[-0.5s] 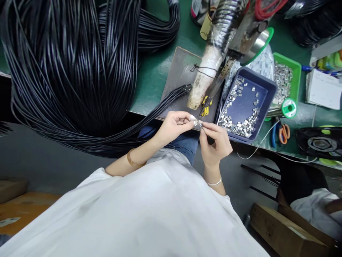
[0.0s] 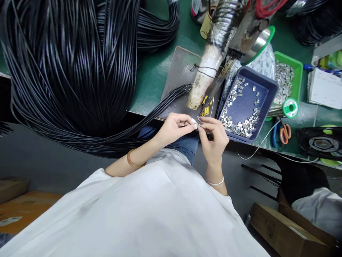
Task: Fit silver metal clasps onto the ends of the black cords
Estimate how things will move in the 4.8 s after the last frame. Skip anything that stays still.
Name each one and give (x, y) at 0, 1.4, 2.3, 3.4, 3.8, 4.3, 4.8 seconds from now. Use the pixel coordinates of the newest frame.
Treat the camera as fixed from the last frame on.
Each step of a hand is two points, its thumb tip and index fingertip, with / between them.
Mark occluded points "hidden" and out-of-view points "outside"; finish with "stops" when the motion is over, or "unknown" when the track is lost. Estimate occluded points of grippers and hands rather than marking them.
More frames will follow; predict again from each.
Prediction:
silver metal clasp: (199, 124) (200, 117) (199, 119) (200, 120) (200, 120) (197, 126) (197, 120)
left hand: (200, 128)/(197, 128) (197, 120)/(198, 121) (198, 121)/(196, 123) (199, 121)/(195, 122) (198, 121)/(194, 122) (198, 127)/(193, 129) (197, 123)/(195, 124)

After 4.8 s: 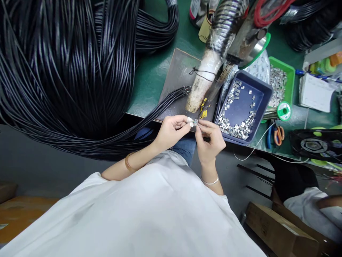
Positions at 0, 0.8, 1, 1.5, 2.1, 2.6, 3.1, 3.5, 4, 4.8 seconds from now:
black cord: (181, 125) (183, 124) (183, 126) (181, 127) (184, 122) (183, 123) (175, 142) hidden hidden hidden
black cord: hidden hidden hidden hidden hidden hidden hidden (174, 102) (154, 110) (174, 124)
left hand: (196, 126)/(194, 127) (191, 125)/(195, 124) (192, 126)/(195, 125) (197, 130)/(197, 131) (197, 124)/(195, 125) (196, 124)/(195, 126) (184, 143)/(186, 143) (170, 106)/(174, 103) (167, 112)/(163, 113) (182, 122)/(187, 120)
right hand: (198, 129)/(198, 128) (197, 128)/(196, 126) (200, 128)/(200, 127) (203, 129)/(203, 129) (200, 128)/(202, 130) (198, 130)/(200, 130) (241, 129)/(246, 128) (230, 105)/(231, 108) (232, 118)/(233, 120) (242, 117)/(242, 120)

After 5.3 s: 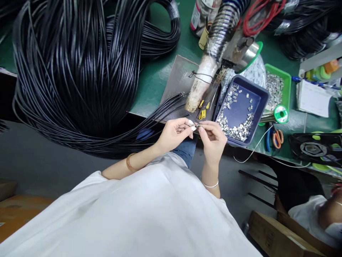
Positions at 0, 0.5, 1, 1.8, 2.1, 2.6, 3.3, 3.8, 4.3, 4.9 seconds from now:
black cord: (182, 128) (182, 130) (183, 131) (180, 125) (179, 123) (180, 120) (182, 119) (182, 121) (182, 120) (182, 122)
left hand: (198, 129)/(194, 129) (199, 130)/(193, 136) (194, 132)/(193, 136) (196, 128)/(192, 129) (197, 124)/(194, 127) (198, 121)/(192, 124) (197, 121)/(195, 122) (197, 123)/(196, 124) (196, 123)/(195, 123) (195, 125)/(195, 126)

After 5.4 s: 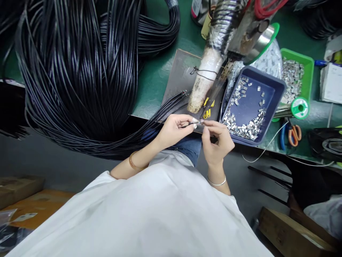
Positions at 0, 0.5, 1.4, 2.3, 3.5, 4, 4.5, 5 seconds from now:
black cord: (185, 125) (187, 134) (186, 121) (184, 128) (185, 125) (184, 126) (185, 131) hidden
left hand: (198, 127)/(200, 129) (197, 133)/(204, 129) (199, 124)/(200, 123) (200, 130)/(198, 132) (198, 126)/(197, 129) (197, 126)/(194, 132) (192, 133)/(191, 134) (171, 115)/(175, 113)
right hand: (205, 130)/(206, 129) (210, 129)/(209, 130) (203, 128)/(203, 128) (203, 133)/(203, 133) (202, 130)/(202, 130) (204, 130)/(205, 130) (251, 130)/(258, 126) (238, 104)/(241, 107)

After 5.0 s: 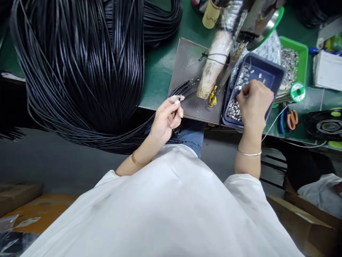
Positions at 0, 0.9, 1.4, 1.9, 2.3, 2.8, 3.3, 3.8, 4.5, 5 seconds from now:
black cord: (174, 109) (194, 114) (194, 117) (196, 119) (194, 113) (194, 110) stops
silver metal clasp: hidden (211, 111) (209, 113) (210, 118) (210, 113) (209, 110) (210, 107) stops
left hand: (183, 102)/(185, 100) (210, 113)/(203, 115) (209, 117)/(206, 117) (211, 118)/(206, 125) (213, 115)/(207, 117) (212, 110)/(209, 113) (208, 108)/(209, 110) (209, 108)/(208, 111) (209, 110)/(207, 113) (211, 107)/(209, 111)
right hand: (241, 92)/(244, 94) (216, 115)/(213, 115) (212, 116)/(210, 115) (212, 118)/(211, 119) (215, 119)/(216, 116) (211, 118)/(211, 117) (211, 113)/(212, 112) (211, 113)/(211, 113) (210, 116)/(211, 115) (211, 112)/(211, 112)

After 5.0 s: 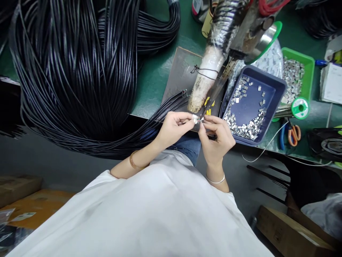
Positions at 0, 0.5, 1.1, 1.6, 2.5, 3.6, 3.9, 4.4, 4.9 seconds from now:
black cord: (185, 121) (185, 121) (185, 122) (185, 123) (186, 134) (185, 125) (186, 129) (184, 126) (186, 122)
silver metal clasp: (201, 120) (202, 120) (201, 120) (200, 121) (199, 129) (202, 123) (202, 129) (201, 126) (201, 121)
left hand: (201, 122)/(200, 125) (201, 122)/(199, 125) (198, 123)/(196, 124) (197, 124)/(195, 123) (195, 133)/(197, 132) (196, 124)/(195, 125) (196, 130)/(195, 131) (198, 128)/(195, 130) (199, 123)/(197, 126)
right hand: (202, 126)/(202, 127) (203, 127)/(203, 128) (202, 126)/(202, 127) (202, 127)/(202, 128) (203, 130)/(202, 133) (202, 128)/(203, 131) (216, 132)/(218, 131) (210, 134)/(212, 134) (202, 127)/(202, 127)

